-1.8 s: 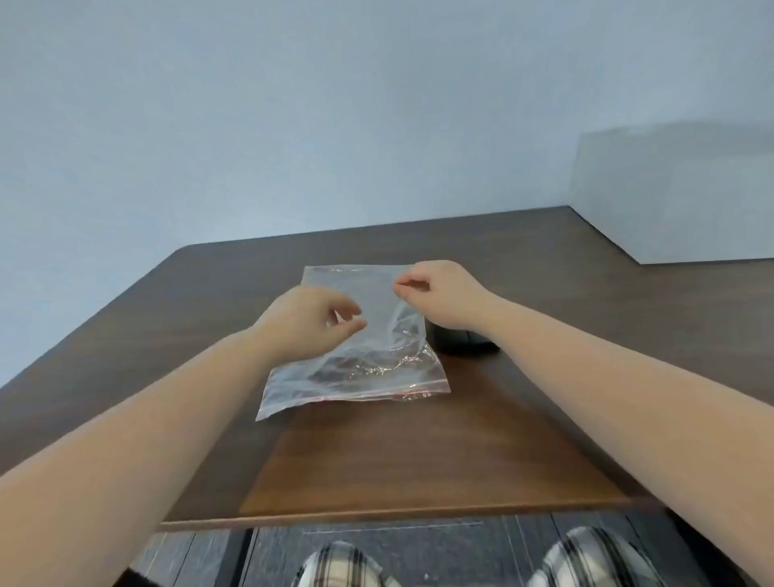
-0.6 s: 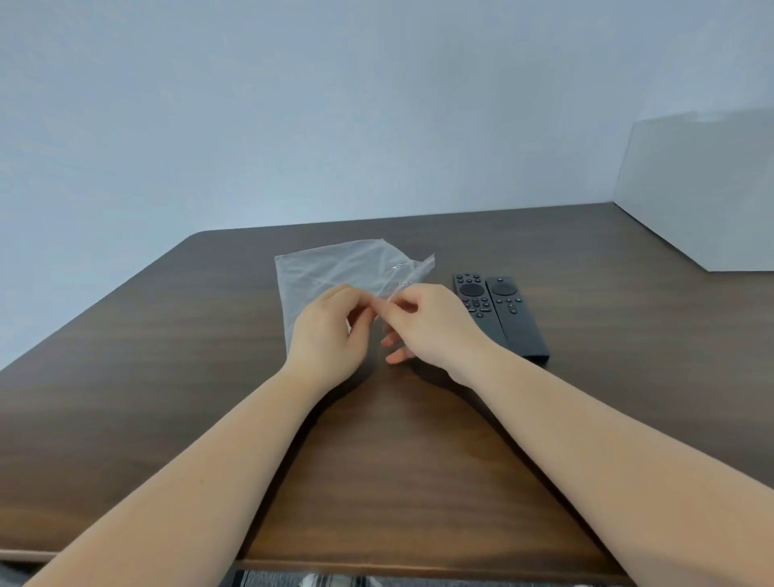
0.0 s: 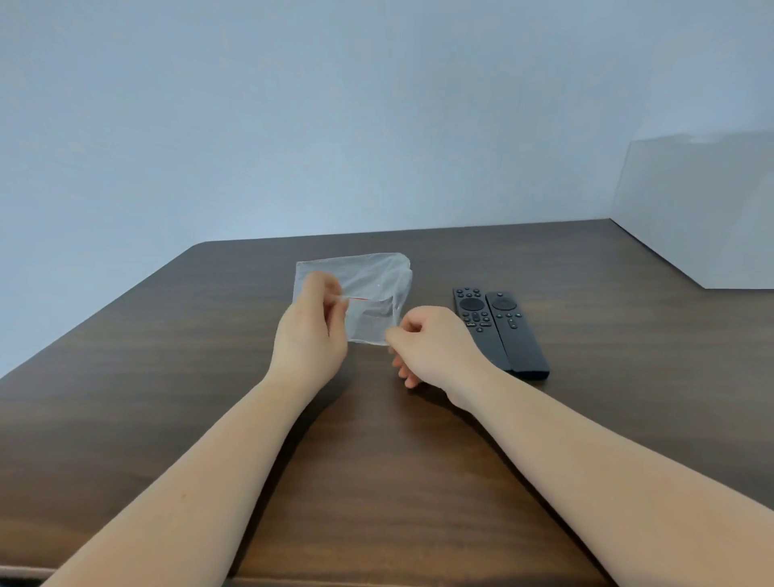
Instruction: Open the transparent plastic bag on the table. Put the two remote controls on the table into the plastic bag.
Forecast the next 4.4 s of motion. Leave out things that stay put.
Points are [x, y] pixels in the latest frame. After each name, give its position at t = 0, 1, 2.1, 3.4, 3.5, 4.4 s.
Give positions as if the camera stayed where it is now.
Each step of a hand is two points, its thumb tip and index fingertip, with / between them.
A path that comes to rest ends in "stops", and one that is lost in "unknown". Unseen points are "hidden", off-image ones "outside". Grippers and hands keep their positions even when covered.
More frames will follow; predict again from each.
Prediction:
transparent plastic zip bag: [359, 298] [349, 302] [364, 295] [371, 283] stops
black remote with many buttons: [479, 326] [479, 326] [453, 307] [384, 310] [386, 315] [343, 282]
left hand: [339, 300]/[342, 300] [292, 288]/[287, 281] [341, 327]/[363, 293] [362, 315]/[375, 294] [368, 318]/[383, 295] [358, 320]/[375, 305]
right hand: [399, 335]/[397, 350] [423, 328]/[414, 304] [441, 345]/[448, 318] [385, 322]/[397, 309] [384, 324]/[396, 308] [383, 308]/[381, 315]

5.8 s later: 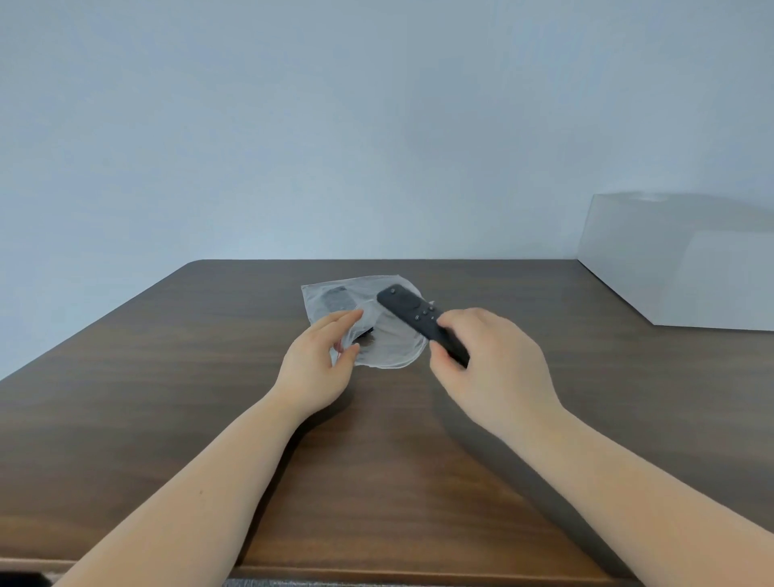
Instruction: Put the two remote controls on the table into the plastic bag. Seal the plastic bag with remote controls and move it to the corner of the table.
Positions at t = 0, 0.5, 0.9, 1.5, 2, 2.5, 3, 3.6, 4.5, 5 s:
black remote with few buttons: [426, 323] [386, 324] [391, 332] [393, 329] [376, 311] [374, 309] [368, 310] [366, 305] stops
left hand: [354, 344]/[361, 306] [362, 353]/[373, 308] [359, 353]/[374, 309] [350, 355]/[372, 315] [358, 366]/[382, 324] [346, 348]/[351, 348] [324, 326]/[324, 323] [348, 339]/[353, 341] [343, 334]/[346, 335] [331, 333]/[333, 338]
right hand: [437, 340]/[438, 336] [394, 341]/[396, 331] [384, 346]/[398, 324] [399, 353]/[399, 357] [395, 345]/[383, 334] [432, 319]/[421, 309] [430, 333]/[435, 341] [358, 355]/[357, 319] [350, 331]/[345, 336] [363, 329]/[369, 345]

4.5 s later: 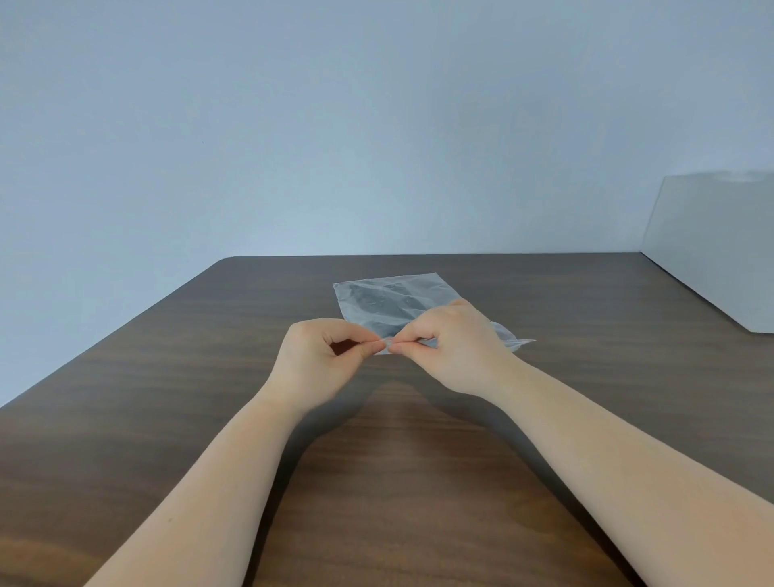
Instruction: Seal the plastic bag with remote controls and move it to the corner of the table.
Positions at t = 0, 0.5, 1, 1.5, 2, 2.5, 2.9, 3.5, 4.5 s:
transparent plastic zip bag: [405, 307] [402, 307] [401, 316] [404, 315] [406, 325] [407, 332] [454, 314] [583, 290] [631, 286]
black remote with many buttons: [375, 307] [372, 308] [375, 310] [375, 309] [380, 312] [380, 312] [425, 301] [558, 274] [609, 268]
black remote with few buttons: [403, 310] [400, 309] [404, 311] [405, 310] [410, 316] [411, 317] [452, 308] [585, 281] [639, 275]
left hand: [379, 342]/[383, 343] [366, 341]/[368, 347] [340, 341]/[341, 346] [340, 342]/[342, 349] [351, 331]/[348, 370] [384, 342]/[357, 311] [438, 319]/[420, 292] [570, 292]/[553, 271] [587, 309]/[564, 322]
right hand: [386, 339]/[381, 343] [402, 337]/[407, 354] [459, 325]/[463, 342] [486, 317]/[494, 332] [476, 344]/[498, 355] [454, 305]/[465, 295] [501, 308]/[493, 294] [661, 286]/[637, 276] [705, 299]/[691, 299]

